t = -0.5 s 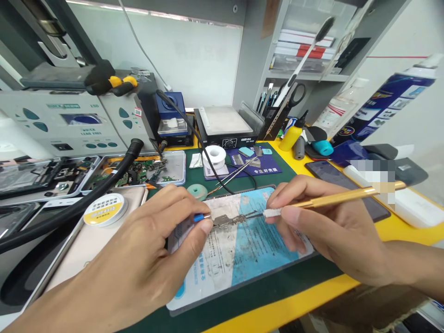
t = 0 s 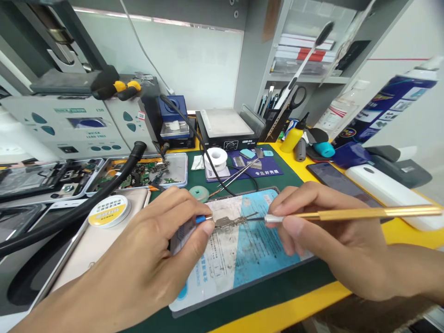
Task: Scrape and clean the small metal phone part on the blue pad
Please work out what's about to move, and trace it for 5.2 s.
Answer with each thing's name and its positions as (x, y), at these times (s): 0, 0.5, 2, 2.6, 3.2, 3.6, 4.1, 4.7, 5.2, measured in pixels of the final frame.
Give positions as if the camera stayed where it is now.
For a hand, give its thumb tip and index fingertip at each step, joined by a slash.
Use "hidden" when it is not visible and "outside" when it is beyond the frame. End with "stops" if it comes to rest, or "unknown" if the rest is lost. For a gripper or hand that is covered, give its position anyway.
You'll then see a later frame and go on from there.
gold-handled craft knife: (347, 214) (355, 233) (348, 273) (339, 284) (338, 281) (337, 273) (334, 281) (336, 262) (333, 233)
blue holder with flat metal plate: (201, 220) (200, 220) (203, 230) (204, 233) stops
small metal phone part: (242, 220) (241, 220) (241, 238) stops
left hand: (208, 226)/(212, 229) (206, 224)/(211, 229) (205, 234)/(212, 232) (205, 237)/(214, 233) stops
right hand: (280, 217)/(282, 223) (284, 228)/(283, 235) (290, 253)/(289, 268) (284, 262)/(271, 276) (281, 255)/(271, 274) (281, 252)/(273, 267) (276, 263)/(263, 273) (276, 259)/(267, 264) (270, 240)/(267, 252)

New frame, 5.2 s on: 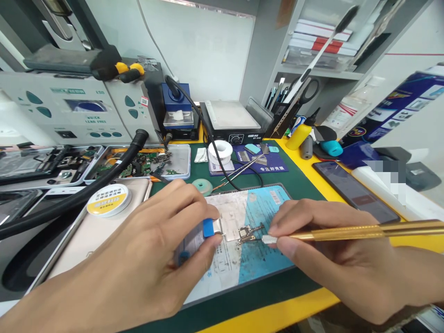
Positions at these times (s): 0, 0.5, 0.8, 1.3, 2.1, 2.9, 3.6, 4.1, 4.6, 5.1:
gold-handled craft knife: (350, 232) (349, 230) (343, 227) (345, 226) (336, 229) (329, 222) (335, 229) (343, 222) (330, 212) (312, 202)
blue holder with flat metal plate: (208, 228) (208, 228) (209, 228) (209, 228) (209, 229) (208, 229) (206, 233) (206, 231) (209, 240) (214, 241)
left hand: (207, 233)/(220, 228) (210, 231)/(222, 226) (210, 230)/(221, 226) (209, 230)/(222, 225) (214, 234)/(220, 223) (210, 234)/(219, 227) (210, 239)/(213, 233) (212, 234)/(217, 226) (208, 241)/(230, 233) (207, 239)/(231, 238)
right hand: (279, 237)/(276, 249) (276, 238)/(275, 250) (274, 235)/(277, 249) (273, 237)/(277, 248) (267, 245)/(261, 244) (263, 239)/(263, 245) (264, 236)/(270, 251) (275, 234)/(269, 236) (280, 224)/(278, 226) (301, 224)/(278, 215)

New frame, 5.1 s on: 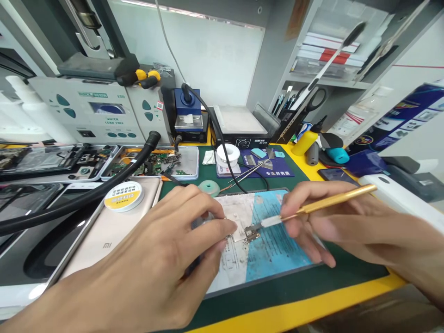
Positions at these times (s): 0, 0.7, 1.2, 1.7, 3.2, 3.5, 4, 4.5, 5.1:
gold-handled craft knife: (319, 205) (294, 228) hidden hidden (258, 238) (256, 238) (258, 238) (290, 235) (290, 235)
blue holder with flat metal plate: (223, 240) (217, 236) (219, 238) (213, 225) stops
left hand: (217, 237)/(239, 237) (216, 236)/(235, 235) (215, 236)/(231, 242) (211, 240)/(234, 244) (209, 241)/(229, 247) (209, 243)/(231, 246) (211, 245)/(233, 248) (211, 245)/(237, 246) (211, 245)/(236, 245)
right hand: (308, 226)/(286, 217) (287, 235)/(272, 234) unknown

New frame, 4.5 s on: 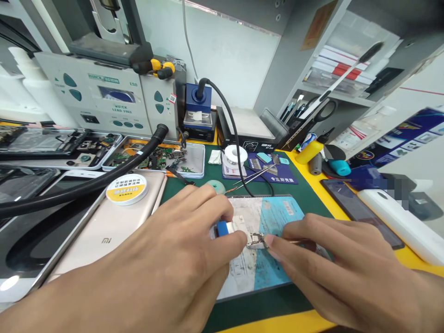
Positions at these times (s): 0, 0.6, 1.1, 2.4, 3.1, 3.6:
gold-handled craft knife: (300, 243) (299, 244) (295, 242) (290, 235) (301, 220) (303, 217)
small metal phone part: (256, 240) (257, 243) (264, 238) (265, 235) (272, 223) (274, 222)
left hand: (219, 248)/(245, 251) (219, 248)/(244, 250) (217, 237)/(248, 234) (218, 228)/(237, 224) (222, 228)/(236, 223) (222, 231)/(240, 226)
right hand: (291, 253)/(268, 247) (295, 253)/(269, 246) (282, 244)/(273, 241) (280, 236)/(270, 245) (278, 224)/(308, 250) (282, 223)/(283, 247)

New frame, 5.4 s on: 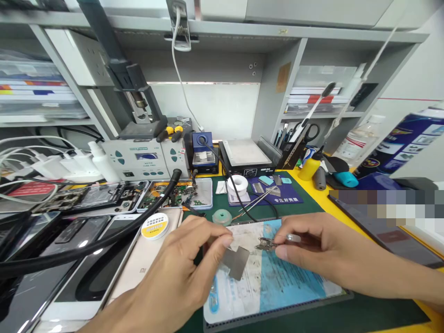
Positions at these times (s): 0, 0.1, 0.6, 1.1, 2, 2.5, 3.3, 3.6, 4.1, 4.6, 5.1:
gold-handled craft knife: (294, 238) (294, 237) (294, 234) (294, 234) (295, 220) (295, 215) stops
blue holder with flat metal plate: (226, 256) (227, 257) (224, 251) (227, 261) (189, 206) (200, 214) (227, 257) (221, 249) (222, 243) (224, 246) (226, 245)
small metal phone part: (266, 244) (265, 244) (266, 242) (266, 241) (269, 230) (266, 226) (261, 230) (261, 232) (263, 233) stops
left hand: (224, 236)/(232, 245) (227, 239)/(235, 245) (237, 257)/(238, 247) (229, 266)/(235, 264) (196, 208)/(186, 211) (203, 219)/(201, 221) (222, 254)/(238, 257) (226, 250)/(228, 246) (224, 246)/(229, 238) (226, 251)/(229, 246) (227, 248)/(234, 239)
right hand: (271, 245)/(284, 259) (270, 244)/(281, 261) (270, 251)/(288, 261) (269, 249)/(292, 259) (271, 225)/(299, 244) (271, 224)/(288, 242) (272, 234)/(295, 250) (271, 236)/(282, 243) stops

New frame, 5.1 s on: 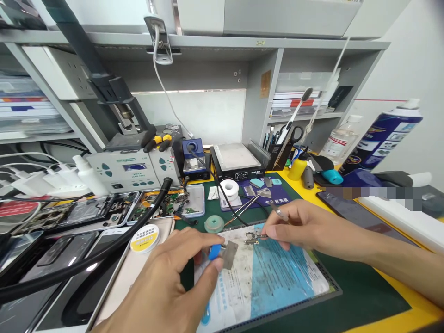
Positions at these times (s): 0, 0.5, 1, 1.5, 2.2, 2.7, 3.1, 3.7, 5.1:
gold-handled craft knife: (282, 216) (281, 215) (281, 219) (282, 224) (282, 227) (275, 206) (292, 219) (272, 199) (299, 239)
small metal phone part: (253, 239) (253, 238) (252, 245) (252, 253) (254, 258) stops
left hand: (217, 255)/(225, 246) (222, 262)/(228, 255) (221, 251)/(222, 248) (224, 254)/(227, 247) (227, 256)/(232, 245) (224, 258)/(230, 245) (222, 259)/(229, 252) (222, 262)/(225, 255) (218, 265)/(226, 252)
right hand: (259, 240)/(269, 246) (257, 240)/(273, 246) (259, 242)/(271, 253) (263, 256)/(270, 259) (263, 258)/(268, 262) (268, 205)/(271, 232) (293, 200)/(275, 214) (266, 206)/(265, 225) (261, 258)/(262, 264)

